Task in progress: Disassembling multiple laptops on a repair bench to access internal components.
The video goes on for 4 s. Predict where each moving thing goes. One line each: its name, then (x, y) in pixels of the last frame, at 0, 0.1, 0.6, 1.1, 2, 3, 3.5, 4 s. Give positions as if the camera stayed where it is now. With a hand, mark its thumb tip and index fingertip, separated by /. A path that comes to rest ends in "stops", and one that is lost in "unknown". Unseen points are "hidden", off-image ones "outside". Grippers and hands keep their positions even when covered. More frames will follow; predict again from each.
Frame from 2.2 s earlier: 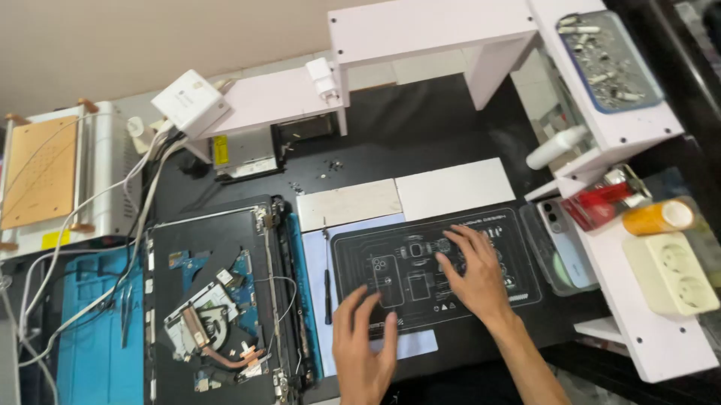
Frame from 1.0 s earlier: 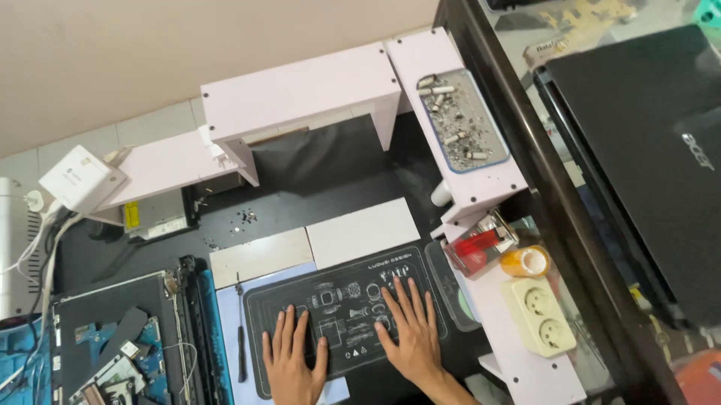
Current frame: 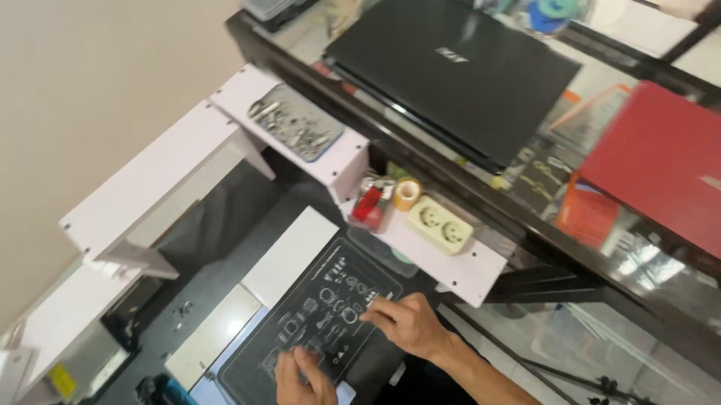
red Acer laptop with black underside: (665, 163) (665, 163) (665, 163) (708, 163) (496, 243) (303, 313) (300, 316) (291, 312)
left hand: (302, 350)/(314, 357) (329, 312)/(334, 313) (657, 161)/(633, 130) (650, 112)/(595, 111) (413, 251)/(393, 242) (258, 381)/(243, 373) (268, 375)/(240, 384) outside
right hand: (366, 315)/(376, 315) (401, 308)/(410, 312) outside outside (619, 269)/(635, 224) (354, 279)/(353, 251) (348, 283)/(347, 254) (215, 381)/(201, 348)

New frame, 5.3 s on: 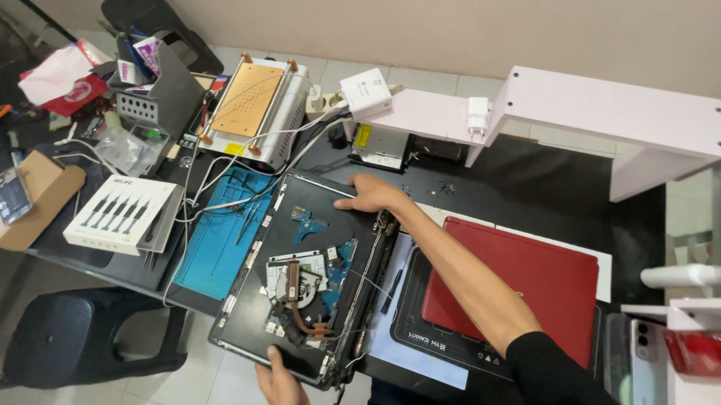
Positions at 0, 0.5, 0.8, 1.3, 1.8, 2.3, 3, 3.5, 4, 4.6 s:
disassembled black laptop with loose parts: (306, 278) (338, 273) (395, 273) (703, 393) outside hidden outside outside outside hidden
left hand: (272, 348)/(267, 339) (268, 312)/(270, 297) (302, 276)/(306, 263) (536, 248)/(533, 234) outside outside outside outside outside unknown
right hand: (338, 207)/(352, 190) (414, 210)/(426, 202) (514, 255)/(513, 245) outside unknown

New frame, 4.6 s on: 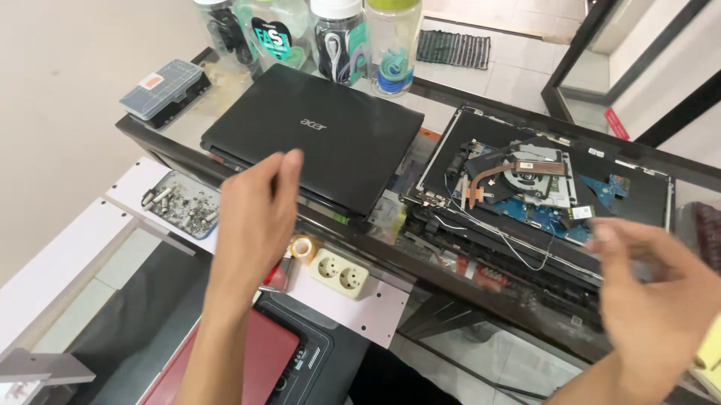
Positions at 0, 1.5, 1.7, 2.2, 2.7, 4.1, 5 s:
red Acer laptop with black underside: (248, 360) outside outside outside outside outside outside
left hand: (295, 154)/(283, 186) outside outside outside outside outside outside
right hand: (610, 228)/(609, 222) (252, 362)/(252, 322) (245, 366)/(243, 336) (232, 354)/(218, 353) (236, 377)/(211, 342) (230, 363)/(226, 324) (242, 373)/(236, 344)

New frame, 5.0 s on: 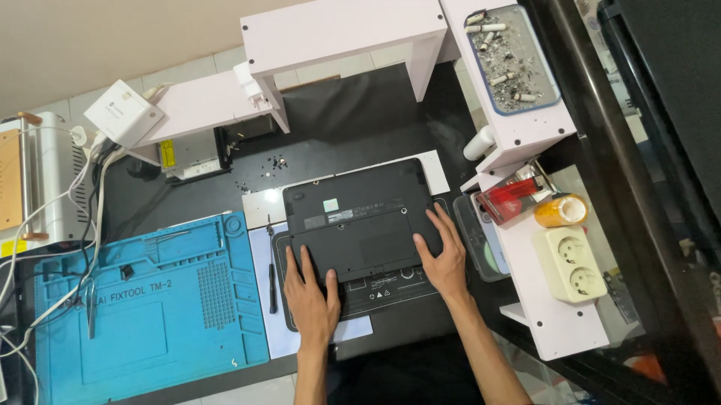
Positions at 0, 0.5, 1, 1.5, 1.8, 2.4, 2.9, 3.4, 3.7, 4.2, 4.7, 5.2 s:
thin metal pry tool: (207, 216) (207, 216) (207, 216) (207, 216) (207, 216) (207, 216) (207, 216) (207, 216) (207, 216) (197, 219) (194, 203) (201, 199)
left hand: (330, 272)/(302, 248) (329, 269)/(301, 246) (288, 274)/(282, 267) (303, 274)/(290, 266) (304, 274)/(293, 266) (300, 271)/(294, 265) (299, 272)/(293, 265) (295, 271)/(288, 264) (257, 255)/(255, 243) (214, 221)/(207, 213) (212, 215)/(209, 204) (196, 208)/(194, 195)
right hand: (416, 236)/(431, 210) (416, 234)/(427, 213) (418, 233)/(427, 214) (418, 235)/(426, 216) (421, 236)/(428, 217) (424, 236)/(426, 223) (425, 234)/(426, 221) (411, 237)/(410, 227) (362, 260)/(360, 242) stops

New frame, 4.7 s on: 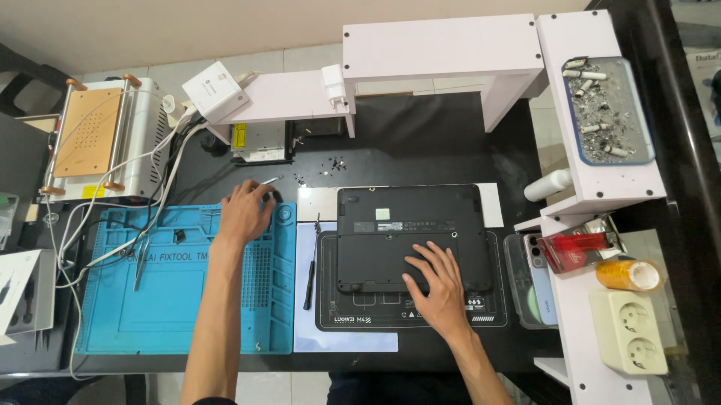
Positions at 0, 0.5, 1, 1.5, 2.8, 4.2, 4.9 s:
thin metal pry tool: (259, 187) (263, 185) (268, 179) (265, 167) (374, 304) (373, 306) (379, 303)
left hand: (273, 202)/(272, 191) (258, 192)/(259, 180) (265, 182)/(263, 178) (271, 175)/(276, 167) (368, 323)/(374, 309) (382, 307)/(383, 290) (389, 308)/(386, 288)
right hand: (406, 277)/(409, 261) (407, 277)/(408, 260) (406, 276)/(408, 260) (403, 284)/(408, 260) (392, 297)/(394, 251) (390, 279)/(395, 237) (374, 280)/(371, 240)

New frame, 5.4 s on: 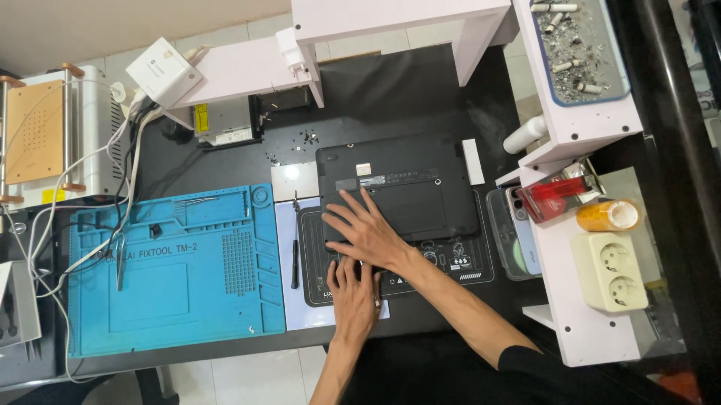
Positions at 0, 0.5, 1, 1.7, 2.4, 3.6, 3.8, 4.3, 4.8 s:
thin metal pry tool: (370, 279) (369, 279) (370, 280) (366, 276) (363, 271) (301, 274) (292, 262) (273, 271) (271, 273)
black laptop access panel with foil lining: (385, 209) (385, 209) (385, 209) (387, 213) (385, 208) (390, 223) (381, 222) (411, 116) (397, 82)
left hand: (376, 275)/(368, 257) (379, 275)/(367, 258) (378, 275)/(366, 257) (377, 274)/(366, 257) (377, 272)/(366, 251) (316, 259)/(311, 282) (311, 251)/(306, 272) (296, 261)/(294, 261) (293, 264)/(292, 262)
right hand: (331, 248)/(326, 217) (329, 247)/(322, 221) (330, 251)/(325, 232) (310, 251)/(314, 233) (310, 233)/(326, 234) (450, 196)/(461, 179) (431, 210)/(438, 193) (458, 122)/(449, 116) (440, 91)/(440, 86)

